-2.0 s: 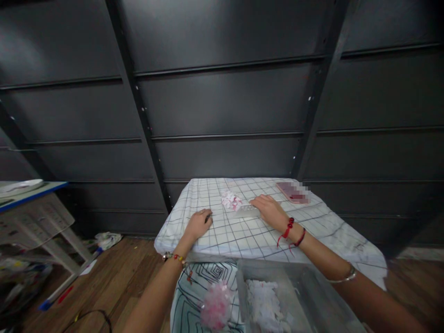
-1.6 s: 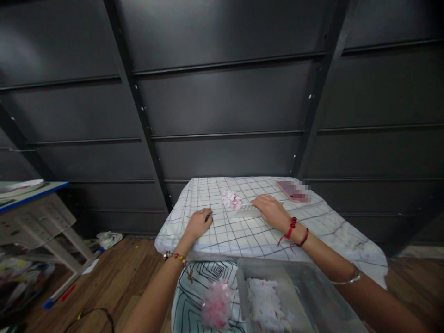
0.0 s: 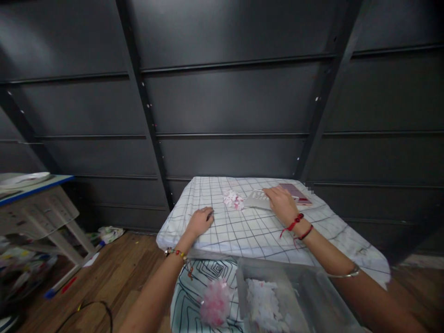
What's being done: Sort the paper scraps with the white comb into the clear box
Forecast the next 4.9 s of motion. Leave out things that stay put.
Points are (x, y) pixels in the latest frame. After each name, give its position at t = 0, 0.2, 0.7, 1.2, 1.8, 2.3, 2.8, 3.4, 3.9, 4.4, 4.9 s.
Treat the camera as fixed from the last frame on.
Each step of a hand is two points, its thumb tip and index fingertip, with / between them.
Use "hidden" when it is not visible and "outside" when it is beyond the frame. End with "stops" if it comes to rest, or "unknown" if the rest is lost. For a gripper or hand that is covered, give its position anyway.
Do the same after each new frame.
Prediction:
translucent white slotted plastic comb: (260, 200) (258, 198) (255, 203) (256, 203) (244, 182) (228, 183) (235, 184) (235, 190) (248, 206) (249, 207) (259, 214)
left hand: (212, 217)/(215, 212) (212, 216)/(215, 212) (212, 216)/(216, 212) (212, 216)/(216, 212) (213, 217)/(216, 213) (212, 217)/(214, 214) (212, 204)/(212, 204) (213, 204)/(213, 203) (214, 208)/(213, 203) (211, 212)/(212, 207) (211, 212)/(212, 207)
right hand: (270, 197)/(262, 192) (268, 197)/(259, 191) (267, 203)/(256, 196) (268, 204)/(256, 200) (247, 184)/(247, 177) (228, 185)/(228, 180) (241, 180)/(236, 181) (241, 185)/(236, 185) (263, 200)/(252, 201) (263, 203)/(252, 201) (271, 215)/(266, 215)

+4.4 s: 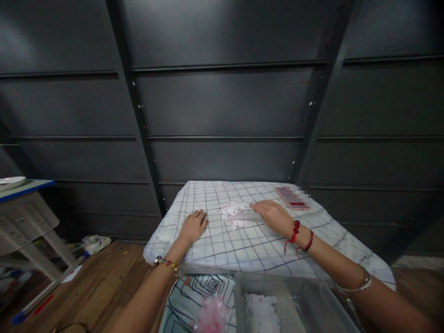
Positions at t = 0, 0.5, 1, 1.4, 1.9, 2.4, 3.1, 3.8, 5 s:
translucent white slotted plastic comb: (246, 215) (257, 222) (262, 223) (266, 225) (257, 242) (254, 248) (256, 227) (260, 232) (260, 241)
right hand: (262, 210)/(249, 208) (271, 224)/(265, 223) (280, 220)/(269, 217) (290, 223)/(275, 221) (277, 237)/(265, 234) (271, 244)/(261, 243) (271, 225)/(264, 221) (277, 229)/(266, 229) (275, 239)/(268, 239)

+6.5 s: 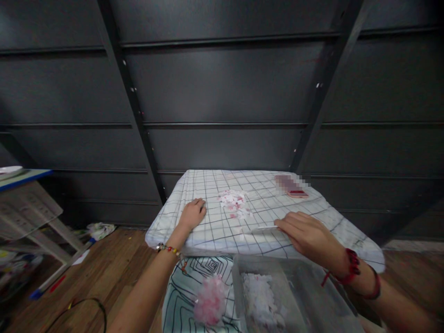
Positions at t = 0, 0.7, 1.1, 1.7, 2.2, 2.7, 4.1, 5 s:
translucent white slotted plastic comb: (265, 229) (256, 217) (255, 216) (264, 227) (254, 232) (253, 225) (253, 221) (254, 220)
right hand: (285, 227)/(276, 229) (271, 213)/(262, 214) (270, 212)/(263, 213) (277, 224)/(271, 227) (272, 227)/(266, 230) (270, 221)/(262, 221) (269, 216)/(260, 216) (268, 218)/(262, 217)

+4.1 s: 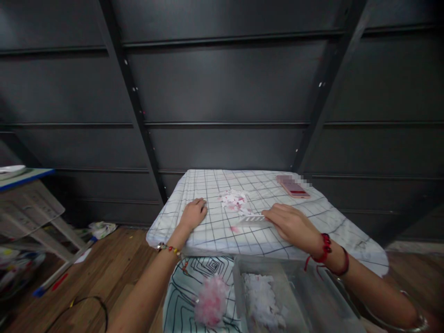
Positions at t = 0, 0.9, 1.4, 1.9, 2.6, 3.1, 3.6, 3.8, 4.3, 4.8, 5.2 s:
translucent white slotted plastic comb: (255, 221) (256, 220) (265, 214) (266, 217) (260, 211) (262, 211) (262, 218) (259, 217) (261, 214) (261, 219) (268, 228)
right hand: (270, 216)/(261, 216) (269, 218)/(263, 217) (278, 210)/(273, 210) (280, 213)/(275, 215) (272, 207)/(268, 209) (274, 207)/(270, 210) (276, 215)/(271, 218) (273, 213)/(268, 216) (275, 210)/(270, 213) (274, 213)/(266, 216) (280, 220)/(274, 223)

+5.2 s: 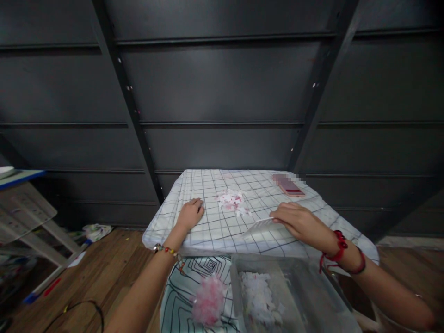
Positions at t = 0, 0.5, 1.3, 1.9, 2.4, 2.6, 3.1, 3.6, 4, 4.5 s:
translucent white slotted plastic comb: (264, 228) (265, 228) (265, 208) (254, 205) (261, 208) (262, 208) (267, 206) (267, 207) (263, 206) (265, 210)
right hand: (275, 219)/(270, 222) (276, 219)/(271, 223) (277, 203)/(271, 203) (271, 201)/(259, 199) (282, 203)/(266, 200) (281, 203)/(266, 200) (283, 202)/(271, 200) (284, 202)/(272, 200) (280, 201)/(268, 199) (283, 206)/(271, 205)

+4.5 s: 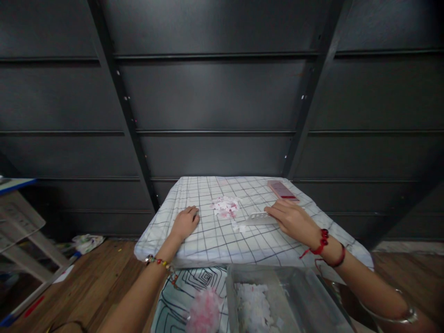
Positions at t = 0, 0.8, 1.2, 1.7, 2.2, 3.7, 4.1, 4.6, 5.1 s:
translucent white slotted plastic comb: (259, 218) (268, 220) (265, 220) (265, 221) (260, 222) (273, 226) (272, 223) (271, 225) (269, 228)
right hand: (276, 214)/(265, 213) (284, 214)/(275, 214) (281, 216)/(270, 214) (281, 214)/(272, 213) (276, 218)/(267, 217) (287, 221)/(279, 220) (286, 217)/(278, 216) (286, 220)/(276, 219) (285, 222)/(275, 220)

